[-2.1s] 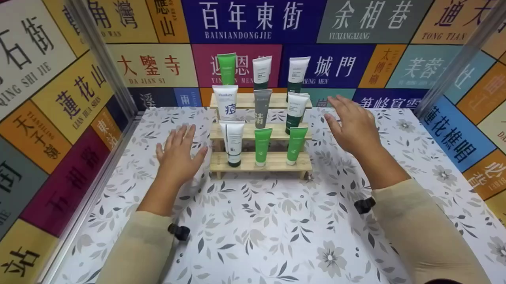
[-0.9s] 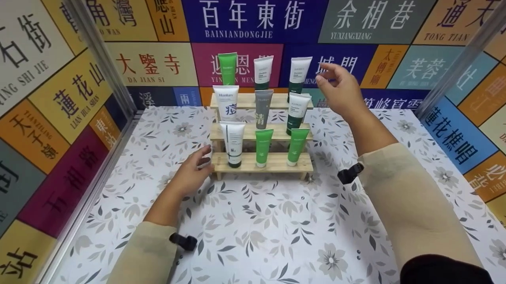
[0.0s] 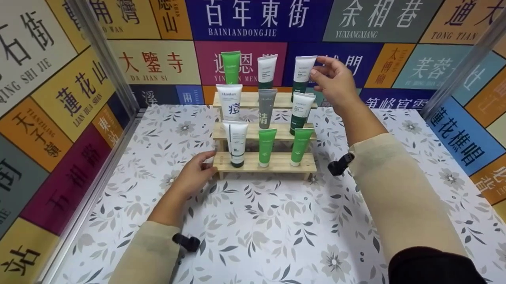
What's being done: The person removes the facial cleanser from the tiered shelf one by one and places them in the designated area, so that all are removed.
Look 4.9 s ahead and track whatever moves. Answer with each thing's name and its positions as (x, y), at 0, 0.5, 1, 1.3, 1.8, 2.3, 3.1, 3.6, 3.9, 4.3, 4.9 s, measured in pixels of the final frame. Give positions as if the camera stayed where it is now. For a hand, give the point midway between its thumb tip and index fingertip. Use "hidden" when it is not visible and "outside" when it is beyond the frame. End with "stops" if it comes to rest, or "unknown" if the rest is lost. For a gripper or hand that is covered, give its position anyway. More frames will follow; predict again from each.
white and dark green cleanser tube: (302, 76) (302, 75) (303, 75) (314, 74) (339, 88) (344, 107) (334, 133) (329, 143) (327, 144) stops
right hand: (318, 62) (315, 61) (316, 60) (329, 60) (358, 68) (362, 89) (348, 114) (339, 123) (336, 125) (336, 128) (337, 131)

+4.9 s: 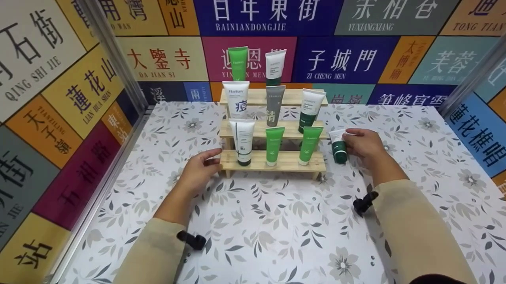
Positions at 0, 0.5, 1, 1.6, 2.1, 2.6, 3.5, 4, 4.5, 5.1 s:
right hand: (349, 128) (353, 130) (358, 127) (355, 115) (352, 106) (346, 90) (330, 62) (313, 50) (304, 49) (299, 33)

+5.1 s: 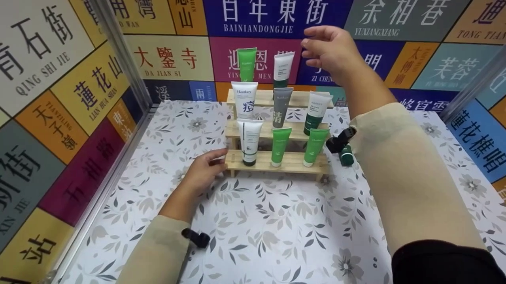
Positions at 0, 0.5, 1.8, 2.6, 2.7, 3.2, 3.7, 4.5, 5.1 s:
white and dark green cleanser tube: (282, 71) (282, 71) (314, 74) (359, 91) (362, 95) (372, 116) (373, 132) (369, 144) (366, 148)
right hand: (308, 36) (298, 49) (329, 51) (376, 68) (380, 72) (388, 92) (383, 108) (377, 121) (374, 126)

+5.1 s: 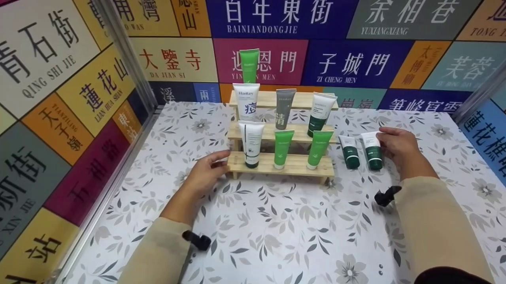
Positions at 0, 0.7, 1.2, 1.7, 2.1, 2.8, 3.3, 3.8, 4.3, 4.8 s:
right hand: (382, 128) (383, 131) (385, 134) (388, 134) (391, 127) (381, 110) (371, 101) (359, 84) (344, 63) (317, 55)

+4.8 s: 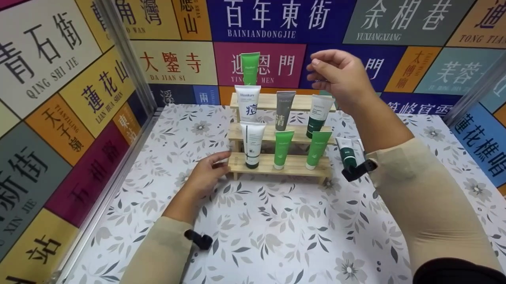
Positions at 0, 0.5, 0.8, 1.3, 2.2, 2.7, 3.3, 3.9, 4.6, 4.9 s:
bright green cleanser tube: (250, 70) (250, 70) (250, 70) (250, 70) (250, 70) (250, 71) (281, 64) (342, 68) (386, 96) (395, 114)
right hand: (316, 58) (289, 55) (277, 54) (270, 54) (265, 50) (260, 55) (296, 40) (362, 46) (404, 73) (412, 90)

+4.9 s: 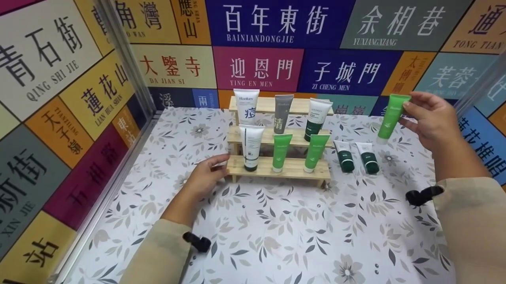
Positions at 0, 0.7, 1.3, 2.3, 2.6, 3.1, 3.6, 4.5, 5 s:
bright green cleanser tube: (391, 118) (398, 142) (393, 148) (378, 155) stops
right hand: (408, 94) (410, 119) (405, 124) (394, 135) (396, 137) (393, 135) (390, 128) (373, 116) (361, 109)

